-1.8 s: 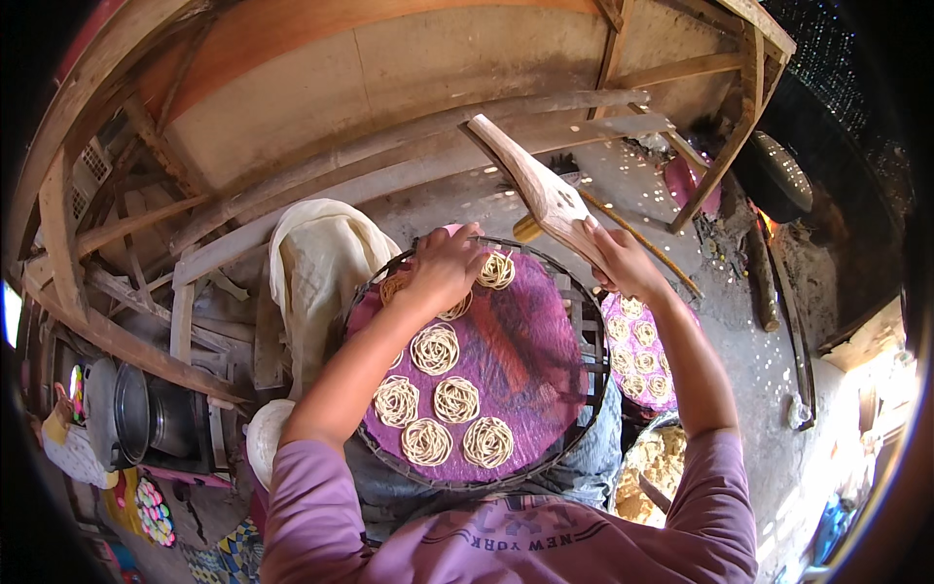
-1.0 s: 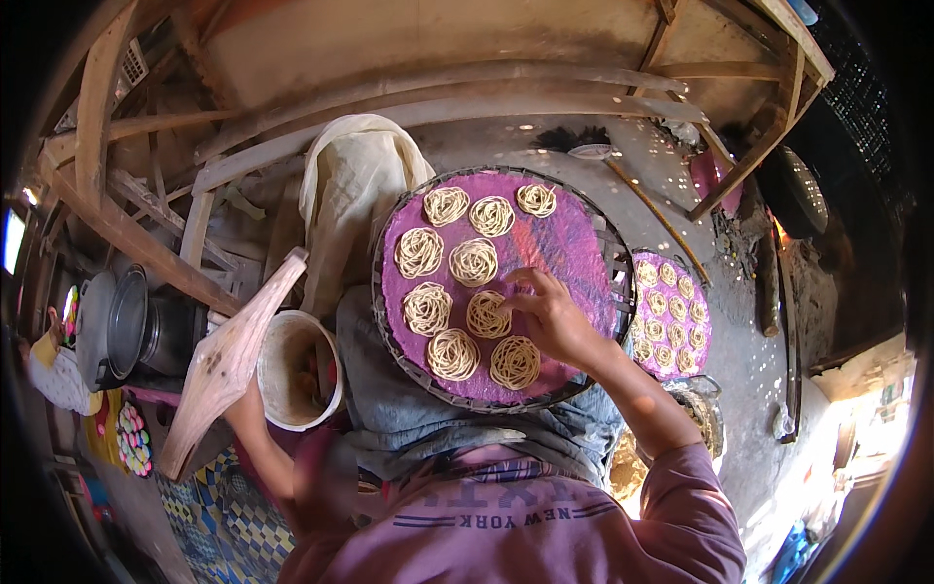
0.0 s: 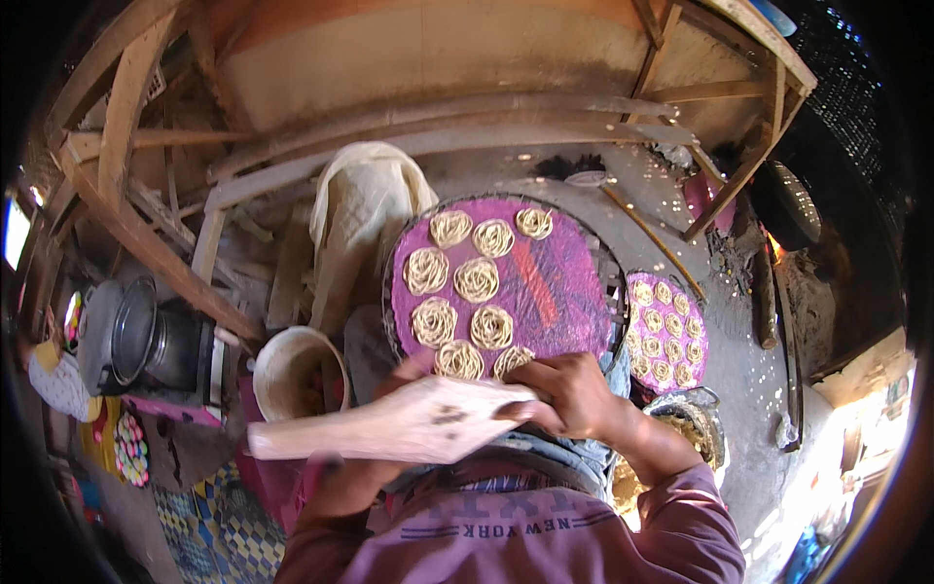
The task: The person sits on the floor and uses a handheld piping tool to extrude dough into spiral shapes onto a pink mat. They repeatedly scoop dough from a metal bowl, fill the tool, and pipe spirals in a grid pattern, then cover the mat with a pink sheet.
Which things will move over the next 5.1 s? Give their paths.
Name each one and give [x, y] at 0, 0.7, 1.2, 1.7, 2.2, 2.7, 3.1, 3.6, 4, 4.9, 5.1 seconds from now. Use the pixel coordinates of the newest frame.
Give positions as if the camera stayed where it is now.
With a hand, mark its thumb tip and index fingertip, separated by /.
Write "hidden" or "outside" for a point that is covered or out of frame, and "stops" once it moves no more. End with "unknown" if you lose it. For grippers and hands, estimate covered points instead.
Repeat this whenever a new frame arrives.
wooden press handle with brass dough barrel: [401, 426] [676, 438] [669, 402] [730, 320] [741, 335] [719, 415] [726, 412] [767, 367] [763, 364] [759, 369] [763, 308]
wooden press handle with white plunger: [416, 420] [734, 458] [691, 446] [710, 379] [726, 384] [715, 327] [699, 328] [719, 324] [718, 311] [726, 276] [712, 238]
dough spatula: [653, 471] [653, 471] [653, 471] [624, 479] [610, 477] [707, 496] [739, 447] [744, 427] [732, 430] [770, 425] [704, 445]
left hand: [430, 365]/[491, 370] [651, 448]/[652, 448] [672, 428]/[690, 408] [735, 371]/[740, 336] [745, 382]/[758, 338] [725, 403]/[733, 397] [725, 406]/[738, 394] [767, 381]/[776, 357] [764, 372]/[771, 354] [767, 347]/[770, 343] [767, 307]/[768, 294]
right hand: [517, 404]/[522, 380] [769, 397]/[773, 384] [729, 473]/[724, 454] [624, 485]/[622, 480] [602, 491]/[612, 470] [716, 535]/[715, 522] [728, 484]/[742, 464] [715, 483]/[743, 459] [714, 479]/[721, 456] [770, 483]/[787, 449] [702, 488]/[712, 472]

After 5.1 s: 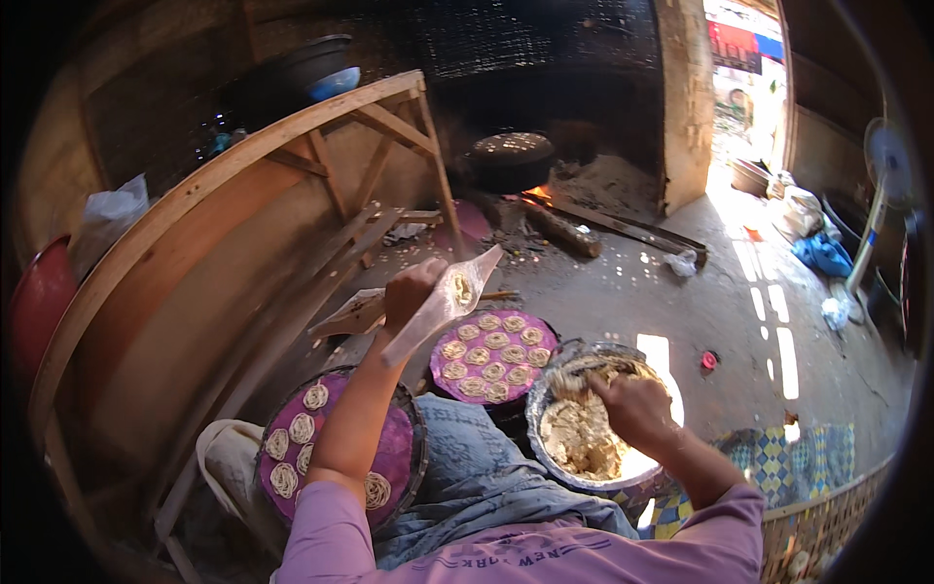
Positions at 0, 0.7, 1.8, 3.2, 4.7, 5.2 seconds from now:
wooden press handle with brass dough barrel: [455, 291] [290, 424] [366, 430] [372, 406] [338, 421] [317, 415]
wooden press handle with white plunger: [365, 310] [429, 398] [365, 359] [371, 375] [327, 395] [308, 389]
dough spatula: [581, 383] hidden [524, 490] [524, 490] hidden hidden
left hand: [459, 285]/[446, 281] [309, 412]/[292, 404] [216, 340]/[271, 298] [266, 385]/[280, 369] [237, 411]/[252, 395] [218, 412]/[233, 396]
right hand: [610, 406]/[602, 390] [444, 375]/[409, 409] [458, 345]/[437, 447] [413, 362]/[436, 389] [346, 383]/[381, 410] [330, 376]/[368, 399]

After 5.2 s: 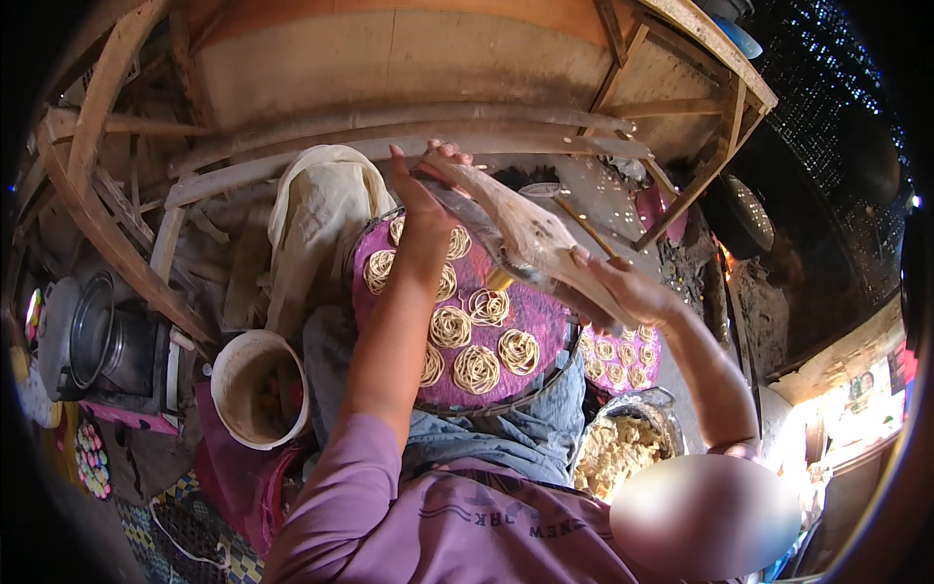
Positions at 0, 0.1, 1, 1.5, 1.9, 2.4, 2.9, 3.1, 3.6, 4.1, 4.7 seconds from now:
wooden press handle with brass dough barrel: [515, 263] [519, 282] [498, 259] [328, 435] [339, 445] [340, 440] [512, 230] [510, 240] [502, 228] [518, 245] [507, 213]
wooden press handle with white plunger: [536, 234] [539, 254] [505, 227] [363, 466] [365, 468] [362, 465] [540, 203] [520, 212] [512, 199] [526, 219] [508, 194]
left hand: [390, 148]/[432, 152] [396, 156]/[434, 162] [339, 155]/[366, 159] [131, 379]/[262, 471] [189, 396]/[306, 468] [163, 384]/[287, 468] [394, 98]/[441, 107] [409, 141]/[438, 144] [398, 132]/[424, 136] [419, 153]/[435, 160] [377, 119]/[398, 128]
right hand: [582, 252]/[572, 298] [587, 265]/[575, 312] [509, 300]/[492, 283] [518, 296]/[491, 286] [501, 291]/[478, 282] [520, 291]/[495, 275] [576, 221]/[553, 271] [550, 216]/[555, 266] [552, 209]/[553, 259] [578, 210]/[534, 247] [529, 223]/[512, 242]

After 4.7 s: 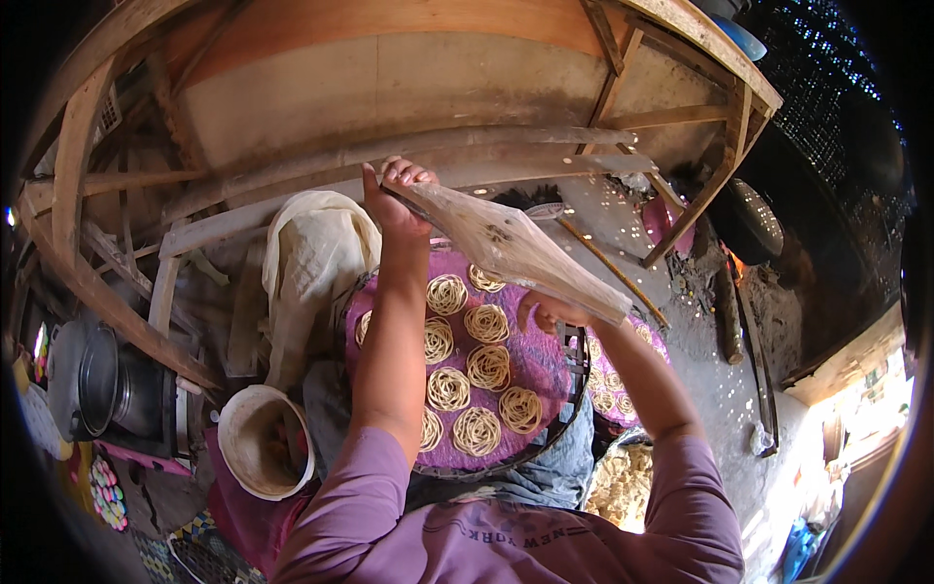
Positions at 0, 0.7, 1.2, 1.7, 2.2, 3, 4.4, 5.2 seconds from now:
wooden press handle with brass dough barrel: [504, 260] [551, 270] [547, 290] [538, 279] [556, 322] [575, 342] [585, 320] [542, 371]
wooden press handle with white plunger: [504, 239] [560, 243] [557, 267] [543, 252] [572, 300] [590, 318] [605, 300] [385, 495]
left hand: [358, 166]/[380, 176] [429, 180]/[462, 182] [440, 199]/[466, 206] [425, 202]/[438, 212] [442, 208]/[478, 222] [473, 220]/[488, 239] [526, 361]/[523, 332] [390, 514]/[389, 496]
right hand: [527, 272]/[511, 290] [590, 249]/[602, 300] [619, 255]/[589, 303] [561, 285]/[538, 306] [608, 308]/[599, 356] [623, 329]/[627, 365] [638, 328]/[627, 361] [577, 446]/[593, 424]

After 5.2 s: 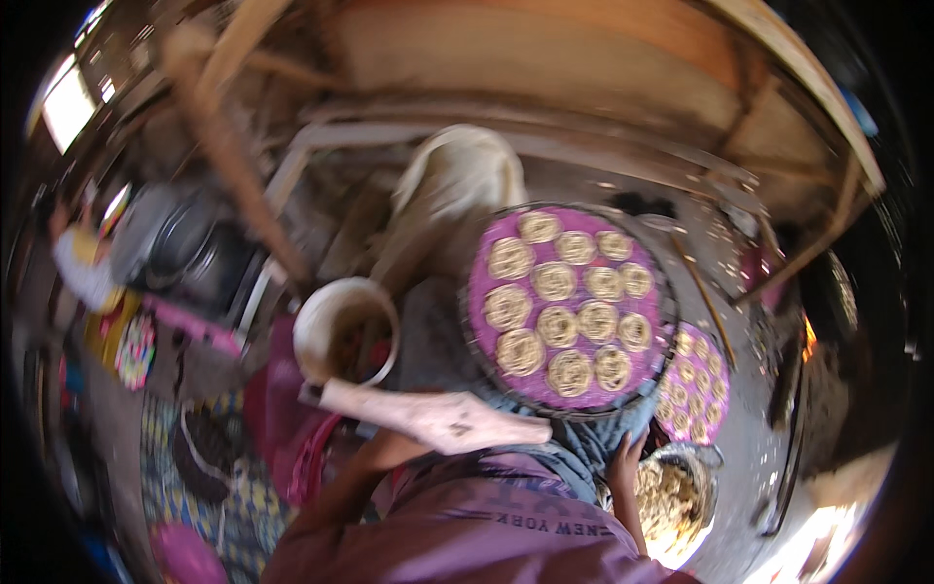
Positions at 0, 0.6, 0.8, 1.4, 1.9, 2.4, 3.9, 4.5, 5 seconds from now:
wooden press handle with brass dough barrel: [639, 340] [604, 362] [709, 311] [756, 318] [788, 370] [794, 419] [780, 441] [770, 436] [769, 420]
wooden press handle with white plunger: [445, 420] [636, 339] [740, 290] [779, 325] [807, 374] [813, 427] [799, 447] [790, 442] [793, 419]
round reddish-pink mesh sheet: [277, 409] [277, 409] [277, 409] [280, 420] [253, 353] [581, 201] [658, 184] [608, 242] [579, 288]
left hand: [441, 441]/[448, 423] [311, 348]/[297, 336] [311, 447]/[293, 446] [306, 460]/[304, 459] [242, 289]/[250, 271] [689, 147]/[696, 90] [655, 87]/[673, 59] [602, 308]/[638, 299] [574, 372]/[601, 358]
right hand: [633, 435]/[653, 420] [606, 432]/[614, 401] [695, 389]/[695, 362] [742, 381]/[731, 361] [761, 430]/[749, 409] [763, 465]/[752, 451] [751, 477]/[740, 469] [738, 472]/[730, 466] [736, 461]/[728, 459]

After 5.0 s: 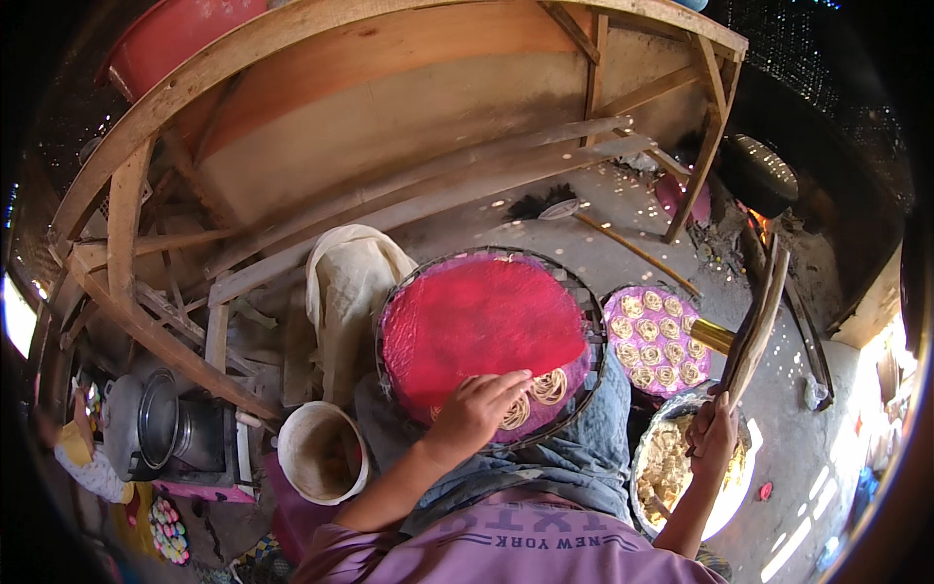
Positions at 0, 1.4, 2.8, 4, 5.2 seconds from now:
wooden press handle with brass dough barrel: [737, 340] [756, 350] [734, 348] [681, 486] [706, 375]
wooden press handle with white plunger: [762, 324] [781, 336] [759, 336] [723, 456] [701, 425]
round reddish-pink mesh sheet: [482, 328] [509, 168] [493, 347] [526, 351] [526, 351]
left hand: [507, 405]/[525, 382] [475, 151]/[488, 95] [420, 334]/[406, 303] [677, 509]/[662, 505] [720, 407]/[725, 373]
right hand: [723, 395]/[714, 397] [741, 403]/[727, 399] [721, 401]/[712, 402] [705, 457]/[708, 424] [655, 509]/[650, 506]

